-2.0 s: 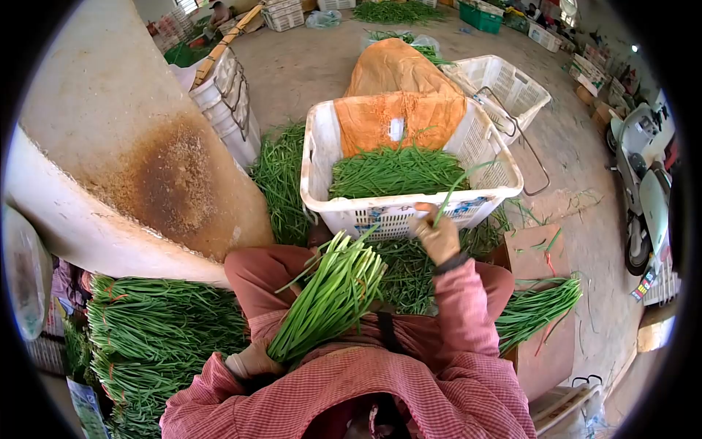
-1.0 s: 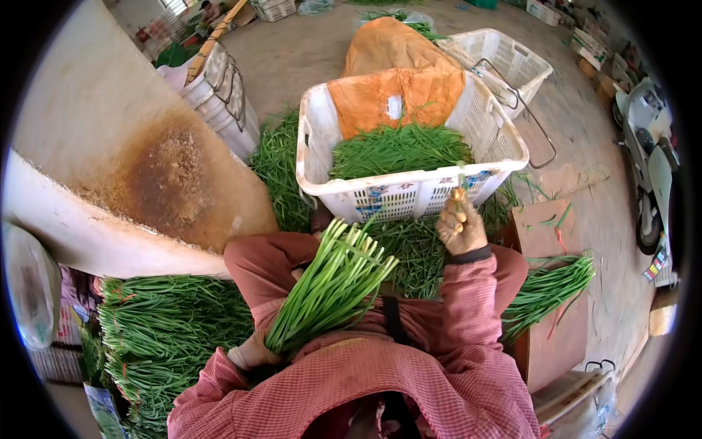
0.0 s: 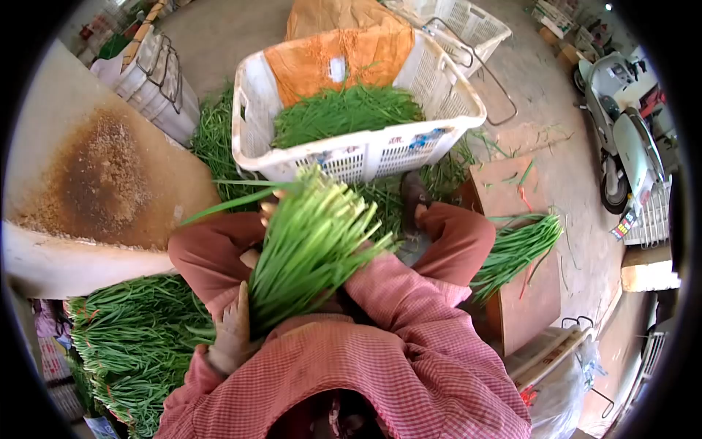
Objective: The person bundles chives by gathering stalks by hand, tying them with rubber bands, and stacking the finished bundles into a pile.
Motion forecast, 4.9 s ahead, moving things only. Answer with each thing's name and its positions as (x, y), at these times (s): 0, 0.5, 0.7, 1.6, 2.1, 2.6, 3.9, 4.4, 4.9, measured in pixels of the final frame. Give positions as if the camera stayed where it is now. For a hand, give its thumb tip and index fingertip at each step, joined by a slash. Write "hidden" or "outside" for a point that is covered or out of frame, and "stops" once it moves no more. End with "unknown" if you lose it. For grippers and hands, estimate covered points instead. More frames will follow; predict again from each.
bunch of green chives: (307, 250) (319, 250) (305, 246) (292, 245) (293, 244) (304, 243) (293, 244) (299, 248) (274, 246)
left hand: (265, 335)/(238, 282) (287, 312)/(306, 278) (285, 308)/(295, 279) (283, 306)/(284, 277) (284, 305)/(286, 276) (289, 309)/(293, 280) (291, 301)/(286, 276) (290, 298)/(279, 272) (259, 298)/(278, 271)
right hand: (322, 195)/(284, 197) (335, 142)/(299, 146) (409, 122)/(398, 123) (394, 190)/(382, 200) (419, 186)/(407, 188) (343, 207)/(347, 185) (321, 230)/(327, 219) (360, 175)/(359, 184) (340, 241)/(331, 223)

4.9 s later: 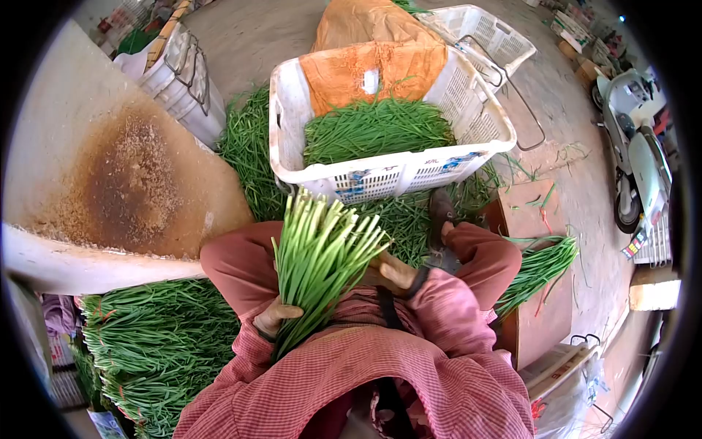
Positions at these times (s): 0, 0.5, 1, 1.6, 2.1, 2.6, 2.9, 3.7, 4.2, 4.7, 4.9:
bunch of green chives: (318, 263) (323, 279) (314, 266) (331, 247) (335, 256) (308, 281) (314, 283) (310, 292) (286, 289) (223, 149) (168, 124)
left hand: (303, 315)/(319, 287) (306, 309)/(321, 274) (295, 228)/(299, 217) (335, 242)/(368, 232) (333, 248)/(375, 239) (338, 246)/(357, 221) (347, 243)/(358, 218) (343, 269)/(367, 235) (317, 242)/(335, 181) (106, 42)/(107, 36) (87, 54)/(83, 54)
right hand: (384, 261)/(371, 240) (359, 233)/(337, 209) (342, 217)/(323, 197) (379, 170)/(348, 169) (405, 160)/(398, 127) (364, 185)/(362, 185) (355, 256)/(353, 258) (382, 185)/(369, 185) (412, 175)/(408, 163) (370, 244)/(375, 233) (392, 226)/(392, 216)

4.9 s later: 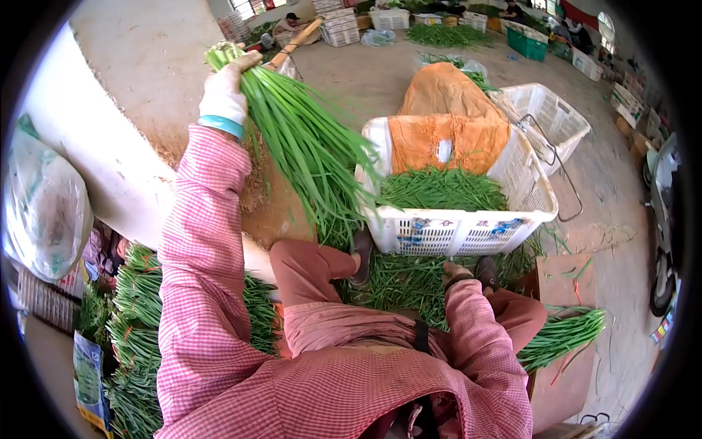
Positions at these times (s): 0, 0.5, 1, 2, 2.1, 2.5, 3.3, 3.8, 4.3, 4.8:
bunch of green chives: (298, 132) (338, 140) (309, 227) (338, 198) (332, 195) (288, 176) (358, 298) (360, 296) (348, 292) (343, 291)
left hand: (254, 56)/(247, 54) (291, 56)/(268, 49) (370, 302)/(369, 301) (326, 178)/(316, 145) (318, 182)/(309, 154) (285, 191)/(294, 175) (336, 351)/(348, 321) (343, 347)/(342, 322) (339, 347)/(349, 323) (326, 354)/(340, 334)
right hand: (438, 272)/(440, 264) (383, 237)/(389, 218) (417, 289)/(417, 281) (340, 235)/(365, 160) (340, 229)/(352, 169) (288, 194)/(289, 174) (423, 215)/(412, 223) (399, 233)/(398, 227) (433, 226)/(436, 224) (389, 265)/(406, 239)

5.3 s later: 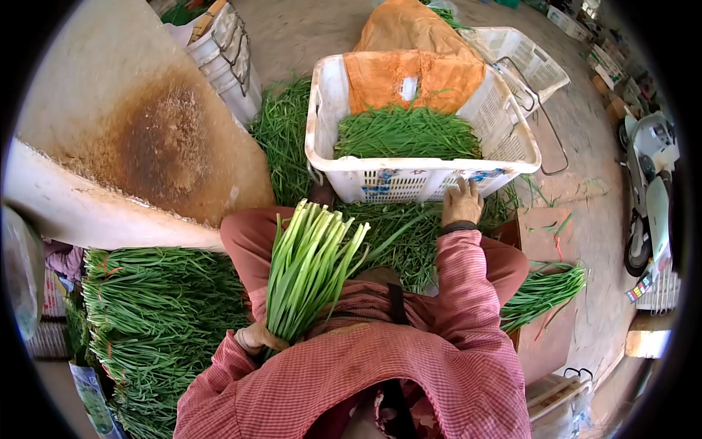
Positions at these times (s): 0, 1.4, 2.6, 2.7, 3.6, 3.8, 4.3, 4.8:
bunch of green chives: (305, 272) (358, 267) (355, 263) (344, 263) (554, 322) (547, 313) (553, 275) (551, 285)
left hand: (301, 348)/(312, 322) (345, 305)/(354, 282) (345, 309)/(356, 289) (338, 299)/(347, 282) (484, 348)/(505, 314) (531, 275)/(535, 257) (570, 257)/(558, 227) (547, 303)/(560, 259)
right hand: (441, 201)/(454, 189) (433, 198)/(436, 191) (403, 171)/(414, 160) (422, 199)/(448, 179) (591, 307)/(585, 299) (589, 302)/(586, 296) (559, 259)/(573, 286) (541, 331)/(545, 329)

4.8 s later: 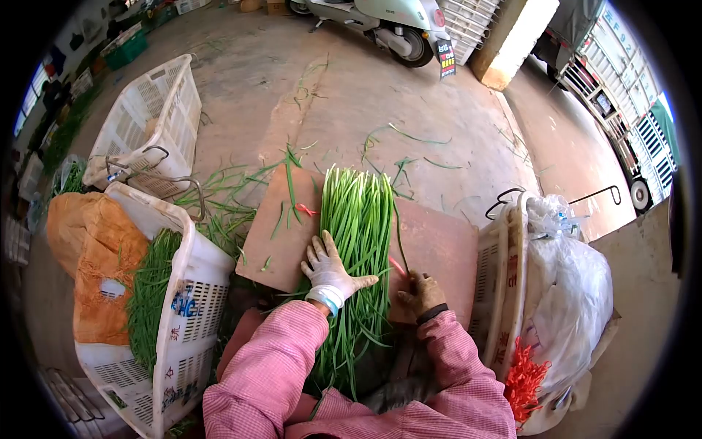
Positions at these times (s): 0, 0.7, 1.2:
bunch of green chives: (354, 252) (364, 257) (320, 308)
left hand: (371, 278)/(322, 233) (370, 297)/(333, 251) (128, 332)/(116, 314)
right hand: (409, 283)/(411, 273) (378, 242)/(413, 215) (308, 220)/(330, 181)

